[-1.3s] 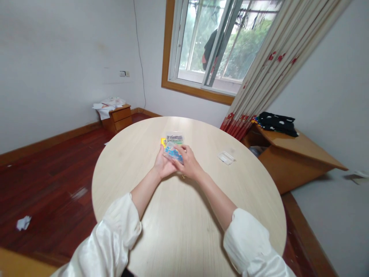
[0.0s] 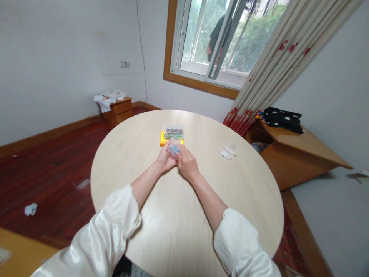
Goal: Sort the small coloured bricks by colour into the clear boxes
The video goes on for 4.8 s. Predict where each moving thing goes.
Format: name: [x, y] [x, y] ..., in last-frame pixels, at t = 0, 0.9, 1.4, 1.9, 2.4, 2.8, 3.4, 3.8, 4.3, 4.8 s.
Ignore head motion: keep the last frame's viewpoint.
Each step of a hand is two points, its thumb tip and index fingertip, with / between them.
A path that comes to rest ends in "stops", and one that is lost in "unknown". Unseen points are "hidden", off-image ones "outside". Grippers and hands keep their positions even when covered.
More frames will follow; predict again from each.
clear plastic box: [175, 148] [181, 153] [186, 150] [192, 151] [195, 157] [191, 149] [174, 145] [156, 140] [150, 145] [150, 145]
small blue bricks: [175, 149] [181, 154] [179, 155] [182, 166] stops
left hand: [171, 140]/[178, 143] [176, 142]/[185, 144] [183, 148]/[185, 141] [188, 156]/[190, 147] [192, 166]/[195, 151] unknown
right hand: [178, 154]/[176, 144] [197, 148]/[190, 149] [204, 147]/[196, 148] [206, 147]/[197, 147] [201, 149]/[197, 146] [204, 146]/[204, 140] [191, 150]/[195, 142] [191, 150]/[190, 143] stops

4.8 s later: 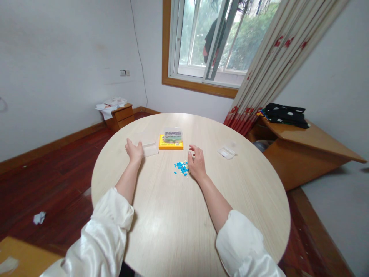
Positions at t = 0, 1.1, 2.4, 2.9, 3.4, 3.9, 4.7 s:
clear plastic box: [173, 133] [173, 133] [179, 147] [183, 154] [184, 156] [184, 155] [189, 161]
small brown bricks: [173, 134] [173, 134] [179, 148] [183, 155] [182, 160] [182, 161] [186, 167]
left hand: [141, 142]/[132, 135] [167, 152]/[166, 143] [179, 148]/[180, 143] [187, 154]/[187, 151] unknown
right hand: [190, 153]/[188, 146] [190, 152]/[187, 148] [178, 150]/[180, 141] [186, 158]/[182, 151] [193, 155]/[188, 154] [199, 154]/[194, 157] [204, 151]/[196, 155]

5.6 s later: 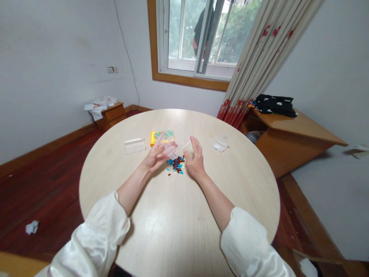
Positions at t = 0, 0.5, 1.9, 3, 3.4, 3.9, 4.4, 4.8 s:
clear plastic box: [175, 148] [170, 148] [170, 142] [171, 145] [170, 141] [139, 142] [142, 142] [145, 143]
left hand: [164, 146]/[165, 132] [166, 146]/[161, 134] [161, 144]/[159, 139] [161, 147]/[163, 145] [166, 150]/[166, 152] [138, 142]/[141, 143] [140, 146]/[144, 145] [140, 150]/[145, 147]
right hand: [185, 151]/[190, 136] [176, 156]/[175, 149] [184, 152]/[180, 153] [184, 152]/[181, 153] [183, 152]/[179, 149] stops

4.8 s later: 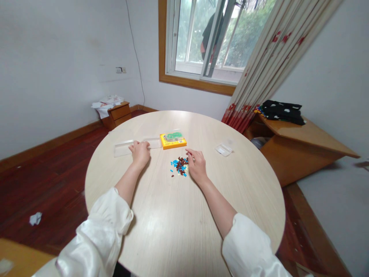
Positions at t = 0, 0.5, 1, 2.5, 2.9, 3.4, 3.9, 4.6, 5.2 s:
clear plastic box: [174, 136] [174, 136] [174, 136] [167, 147] [169, 148] [175, 152] [176, 144] [176, 149] [179, 156]
small green bricks: [174, 135] [174, 135] [174, 135] [171, 148] [172, 148] [178, 159] [173, 150] [173, 167] [173, 167]
left hand: [145, 149]/[150, 146] [164, 150]/[165, 144] [173, 154]/[171, 144] [174, 146]/[173, 141] [178, 152]/[177, 143] [179, 155]/[180, 144] [177, 151]/[177, 137] [176, 158]/[179, 143] [178, 168]/[184, 152]
right hand: [190, 154]/[184, 150] [189, 154]/[184, 150] [185, 145]/[183, 138] [176, 150]/[178, 144] [180, 154]/[177, 146] [190, 151]/[186, 153] [190, 151]/[185, 154] [192, 151]/[188, 155] [197, 148]/[190, 151]

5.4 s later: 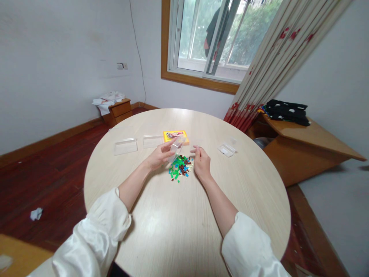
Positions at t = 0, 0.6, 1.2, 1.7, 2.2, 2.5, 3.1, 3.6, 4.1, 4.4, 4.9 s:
clear plastic box: [176, 145] [172, 144] [165, 140] [160, 135] [167, 139] [170, 139] [173, 140] [170, 140] stops
yellow hinged box: [176, 138] [176, 138] [176, 138] [178, 138] [193, 140] [196, 141] [197, 141] [196, 143] [195, 144] [194, 144] [187, 139]
left hand: [176, 153]/[180, 139] [164, 137]/[164, 129] [156, 132]/[158, 130] [166, 140]/[157, 141] [169, 146]/[166, 149] [168, 146]/[167, 148] [166, 146]/[169, 145] [163, 145]/[165, 145] [163, 145]/[164, 144] [163, 143]/[165, 142] [176, 144]/[173, 137]
right hand: [197, 148]/[191, 151] [189, 151]/[188, 147] [194, 148]/[190, 145] [185, 145]/[185, 139] [198, 147]/[200, 144] [201, 148]/[202, 145] [201, 148]/[205, 148] [197, 149]/[201, 145] [195, 152]/[201, 142] [195, 153]/[203, 142] [188, 149]/[194, 138]

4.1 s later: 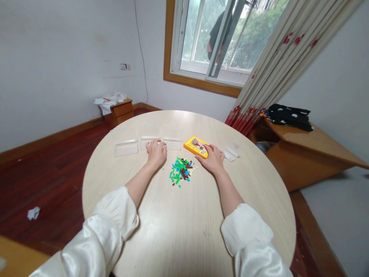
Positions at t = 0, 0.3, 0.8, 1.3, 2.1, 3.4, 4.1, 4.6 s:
yellow hinged box: [197, 147] [196, 147] [189, 142] [179, 148] [190, 140] [190, 143] [230, 143] [205, 144]
left hand: [165, 147]/[166, 146] [164, 146]/[167, 145] [178, 148]/[175, 140] [176, 150]/[176, 143] [172, 151]/[171, 141] [174, 153]/[175, 143] [171, 145]/[174, 139] [157, 135]/[161, 137]
right hand: [197, 156]/[203, 146] [197, 157]/[205, 145] [190, 153]/[197, 141] [183, 157]/[184, 147] [203, 144]/[200, 146] [202, 145]/[201, 144] [240, 145]/[234, 151] [215, 141]/[214, 147]

